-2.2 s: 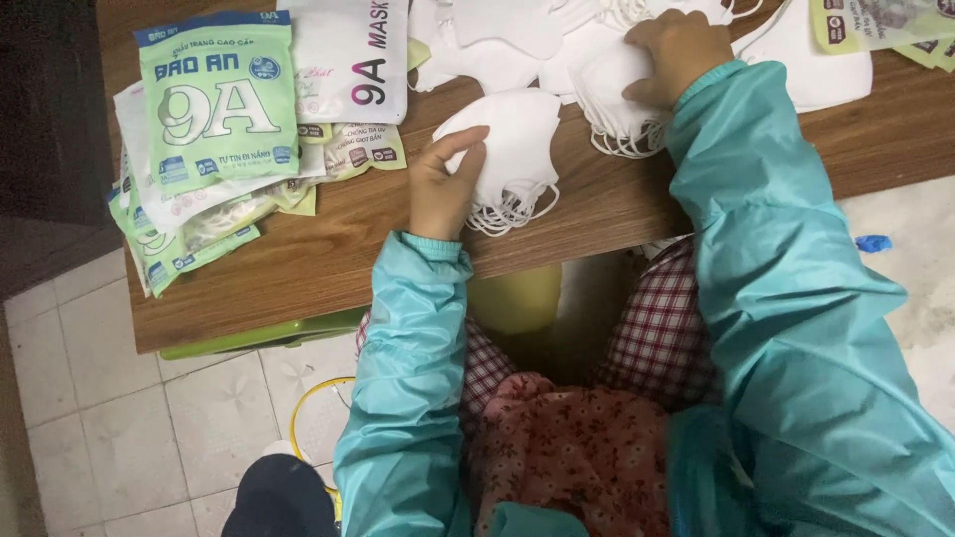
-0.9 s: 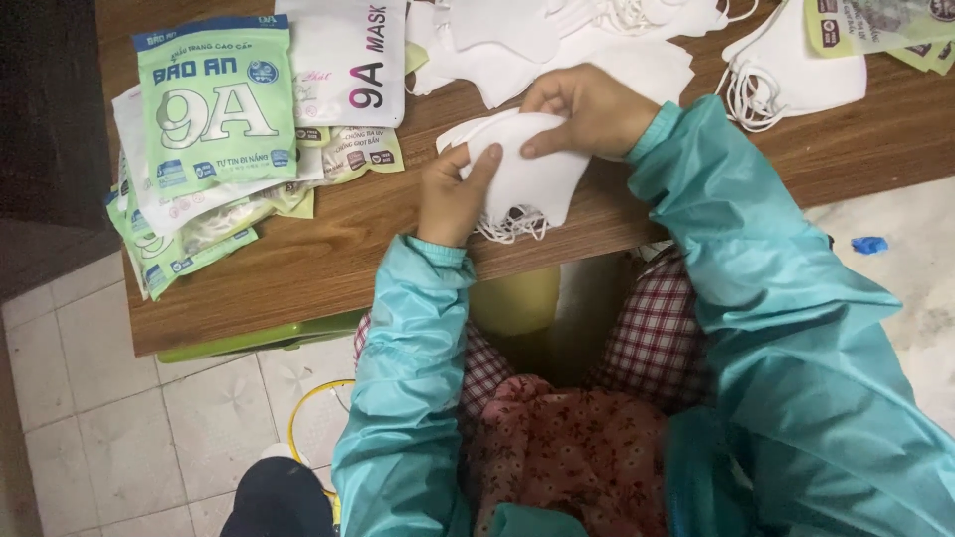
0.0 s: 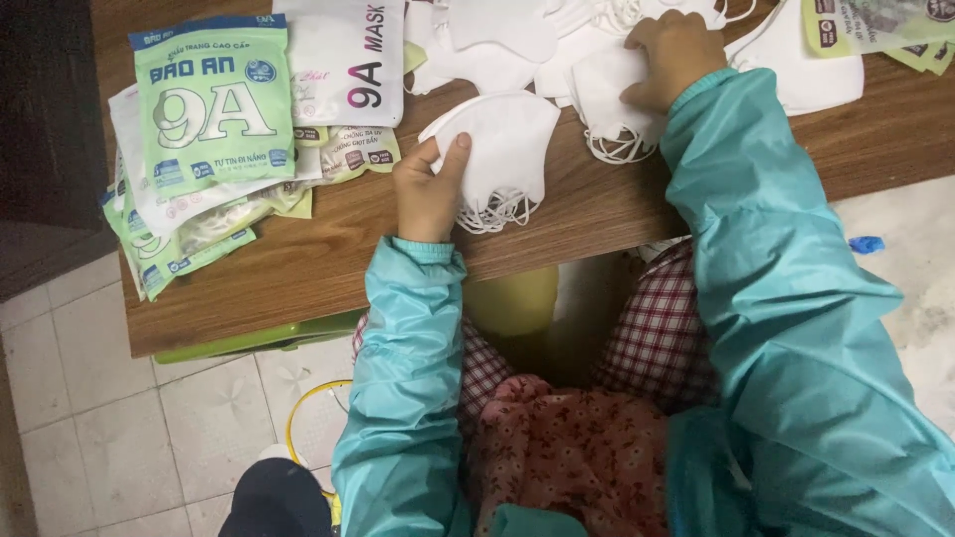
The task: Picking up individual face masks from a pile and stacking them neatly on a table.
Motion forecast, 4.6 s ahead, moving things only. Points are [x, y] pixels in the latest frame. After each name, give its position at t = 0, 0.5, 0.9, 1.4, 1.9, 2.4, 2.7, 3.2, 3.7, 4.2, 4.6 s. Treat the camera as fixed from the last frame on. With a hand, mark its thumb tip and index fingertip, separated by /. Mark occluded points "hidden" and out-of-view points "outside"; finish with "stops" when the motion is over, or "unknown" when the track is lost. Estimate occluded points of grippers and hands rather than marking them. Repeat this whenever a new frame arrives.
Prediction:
stack of white face masks: [497, 149] [494, 147] [500, 158] [507, 164] [511, 167] [510, 159] [510, 156] [510, 157] [499, 160] stops
white face mask: [612, 90] [616, 118] [542, 155] [531, 162] [529, 165] [515, 159] [514, 156] [512, 157] hidden hidden hidden
white face mask: hidden hidden hidden hidden hidden [604, 95] [610, 86] [613, 91] [549, 128] [523, 150] [517, 156]
left hand: [465, 138]/[472, 133] [462, 134]/[469, 154] [474, 141]/[490, 142] [482, 142]/[497, 164] [488, 148]/[507, 153] [473, 141]/[488, 144] [471, 137]/[487, 137] [471, 139]/[485, 136] [468, 134]/[476, 161] [466, 135]/[480, 164] [473, 139]/[487, 150]
right hand: [625, 98]/[631, 45] [623, 80]/[627, 58] [545, 120]/[547, 107] [534, 127]/[537, 117] [531, 132]/[535, 119] [580, 72]/[585, 61] [622, 102]/[625, 39] [628, 94]/[635, 59] [559, 135]/[556, 101] [524, 157]/[522, 125] [513, 167]/[511, 130]

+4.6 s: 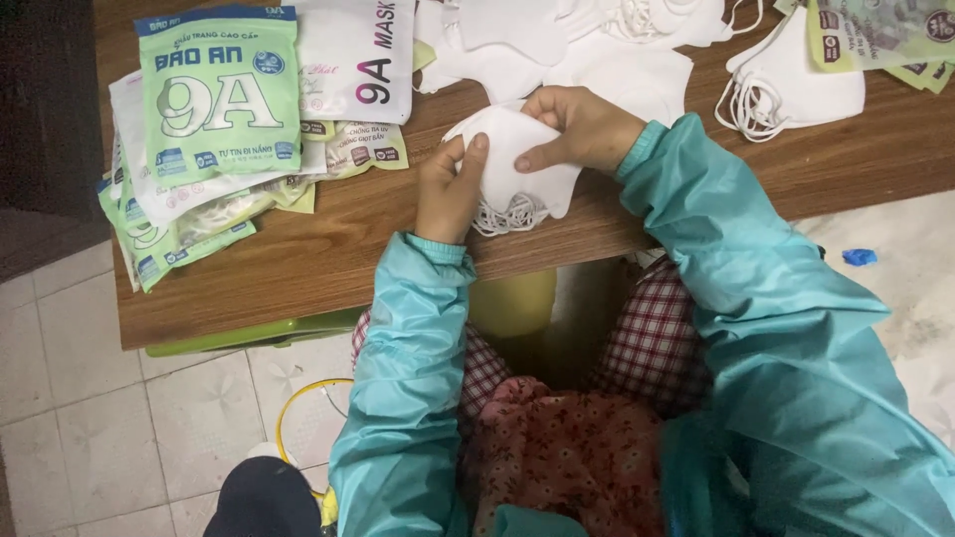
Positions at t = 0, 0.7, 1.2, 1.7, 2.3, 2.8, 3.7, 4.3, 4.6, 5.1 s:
stack of white face masks: [510, 164] [501, 142] [500, 147] [501, 153] [506, 158] [510, 152] [508, 155] [500, 155] [505, 160] [509, 157]
white face mask: [525, 158] [505, 139] [504, 144] hidden hidden hidden hidden hidden hidden hidden
white face mask: [636, 78] [619, 91] [625, 90] [566, 129] [535, 149] [522, 148] [512, 153] hidden hidden hidden
white face mask: hidden hidden hidden hidden [648, 71] [648, 71] [616, 91] [574, 112] [537, 144] [529, 148]
left hand: [482, 140]/[495, 151] [459, 128]/[478, 136] [466, 132]/[479, 144] [476, 134]/[488, 153] [484, 136]/[500, 142] [473, 135]/[486, 131] [475, 135]/[484, 130] [469, 136]/[469, 125] [475, 135]/[482, 123] [485, 137]/[493, 119]
right hand: [520, 168]/[520, 132] [633, 107]/[644, 37] [641, 80]/[651, 53] [575, 121]/[578, 97] [537, 143]/[543, 119] [545, 154]/[541, 126] [621, 108]/[648, 42] [590, 81]/[598, 63] [547, 112]/[553, 97] [537, 118]/[544, 100]

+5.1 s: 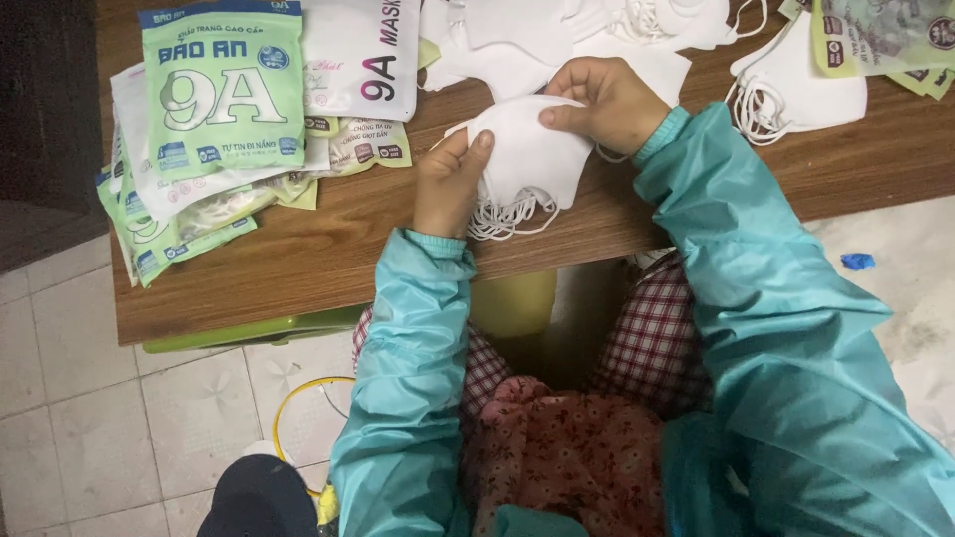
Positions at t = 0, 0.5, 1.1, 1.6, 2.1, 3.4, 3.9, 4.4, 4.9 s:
stack of white face masks: [512, 158] [517, 155] [500, 134] [499, 136] [501, 139] [494, 153] [491, 160] [502, 159] [476, 122]
white face mask: [533, 149] [524, 152] [502, 128] [504, 129] [505, 133] hidden hidden hidden hidden
white face mask: hidden [625, 81] [625, 81] [615, 83] [614, 85] [563, 166] [541, 169] [520, 154] [462, 116]
left hand: [489, 138]/[497, 120] [483, 135]/[493, 120] [472, 141]/[476, 116] [476, 141]/[478, 120] [479, 140]/[483, 122] [503, 145]/[498, 131] [509, 146]/[509, 140] [491, 145]/[496, 141] [436, 130]/[424, 97]
right hand: [540, 120]/[547, 101] [530, 137]/[531, 60] [608, 85]/[604, 62] [608, 114]/[639, 42] [604, 122]/[632, 46] [525, 168]/[527, 136] [539, 150]/[536, 134] [550, 132]/[547, 108] [636, 110]/[641, 81]

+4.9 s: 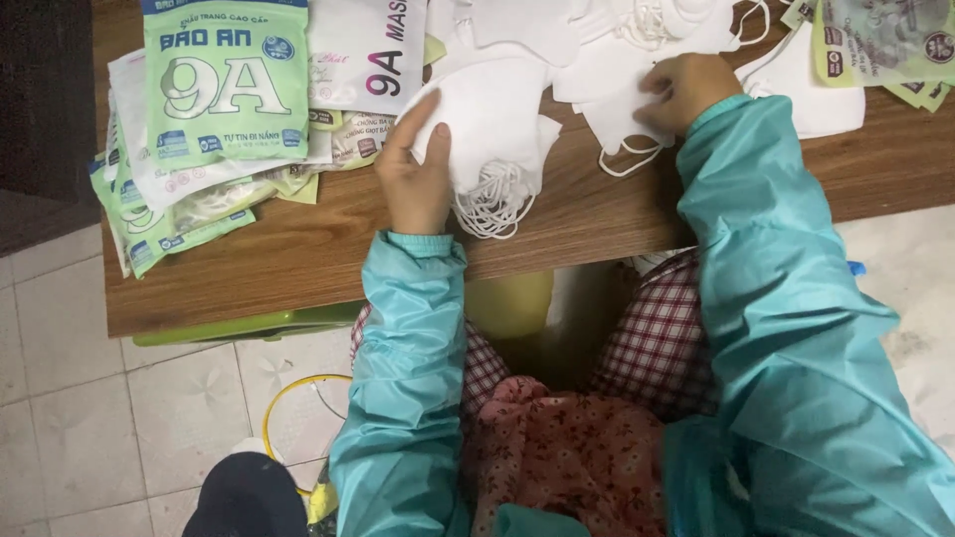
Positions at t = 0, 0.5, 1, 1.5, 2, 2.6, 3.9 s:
stack of white face masks: [483, 122] [491, 128] [488, 133] [508, 159] [494, 137] [492, 140] [441, 110]
white face mask: [624, 116] [620, 146] [607, 141] [536, 162] [498, 137] [497, 140] [445, 109]
left hand: [443, 129]/[432, 96] [451, 127]/[451, 107] [453, 122]/[452, 107] [504, 140]/[504, 133] [457, 122]/[460, 114] [454, 123]/[460, 117] [393, 111]/[405, 112]
right hand: [640, 116]/[645, 88] [635, 145]/[655, 110] [624, 121]/[631, 107] [550, 136]/[556, 117] [602, 107]/[606, 58] [611, 48]/[609, 40] unknown

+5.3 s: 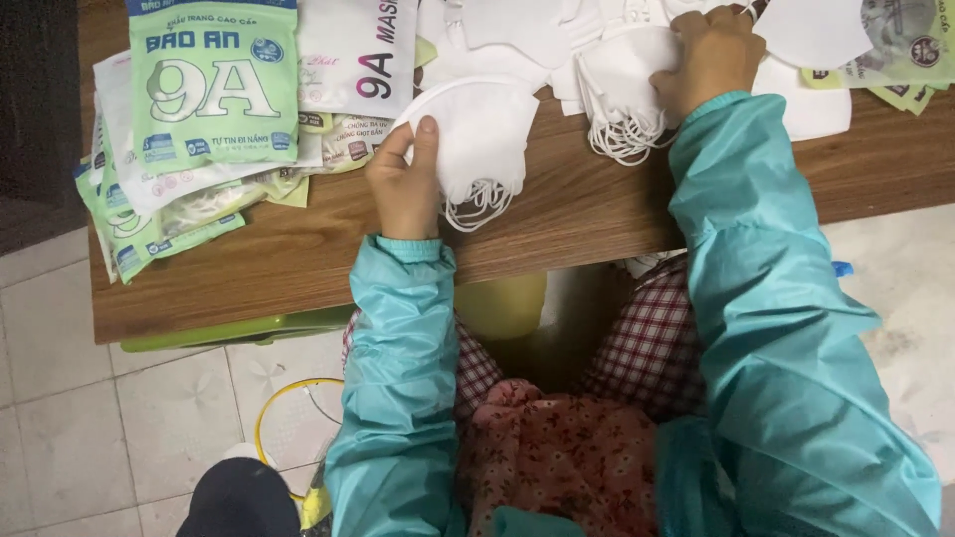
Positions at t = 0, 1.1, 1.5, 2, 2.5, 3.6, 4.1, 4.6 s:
stack of white face masks: [476, 137] [484, 136] [486, 142] [479, 135] [485, 139] [495, 146] [501, 149] [495, 144]
white face mask: [630, 72] [518, 128] [507, 138] [483, 135] [489, 139] hidden hidden hidden
white face mask: hidden [631, 75] [631, 75] [631, 75] [623, 84] [534, 147] [513, 156] [496, 146]
white face mask: hidden hidden hidden hidden hidden [663, 63] [663, 63] [620, 83]
left hand: [429, 121]/[438, 118] [450, 125]/[463, 132] [455, 126]/[469, 132] [442, 126]/[449, 122] [446, 128]/[456, 132] [459, 129]/[471, 129] [469, 133]/[477, 128] [453, 129]/[465, 144]
right hand: [661, 76]/[678, 27] [537, 116]/[554, 89] [522, 129]/[538, 103] [630, 64]/[632, 40] [640, 93]/[663, 42] [554, 110]/[559, 106] [542, 115]/[547, 112] [634, 89]/[646, 46]

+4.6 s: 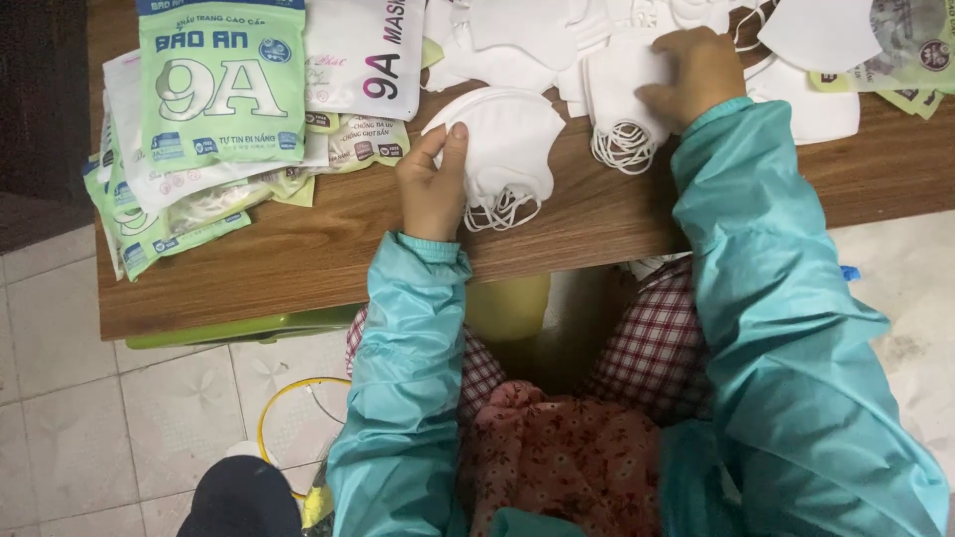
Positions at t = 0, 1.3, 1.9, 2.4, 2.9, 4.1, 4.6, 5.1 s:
stack of white face masks: [501, 143] [509, 154] [517, 156] [511, 150] [510, 150] [501, 147] [493, 149] [506, 153]
white face mask: [627, 84] [539, 156] [528, 158] [515, 150] [516, 150] [506, 148] [493, 149] hidden
white face mask: hidden [669, 67] [669, 67] [669, 67] [626, 86] [628, 80] [569, 126] [530, 148]
left hand: [460, 128]/[471, 143] [474, 134]/[483, 127] [482, 137]/[490, 128] [473, 135]/[479, 127] [472, 134]/[479, 130] [468, 132]/[474, 129] [469, 132]/[475, 131] [469, 129]/[482, 122]
right hand: [641, 89]/[654, 46] [548, 119]/[551, 112] [539, 122]/[543, 115] [626, 73]/[628, 57] [638, 94]/[659, 50] [666, 33]/[672, 26] [598, 80]/[605, 65] [549, 109]/[553, 102]

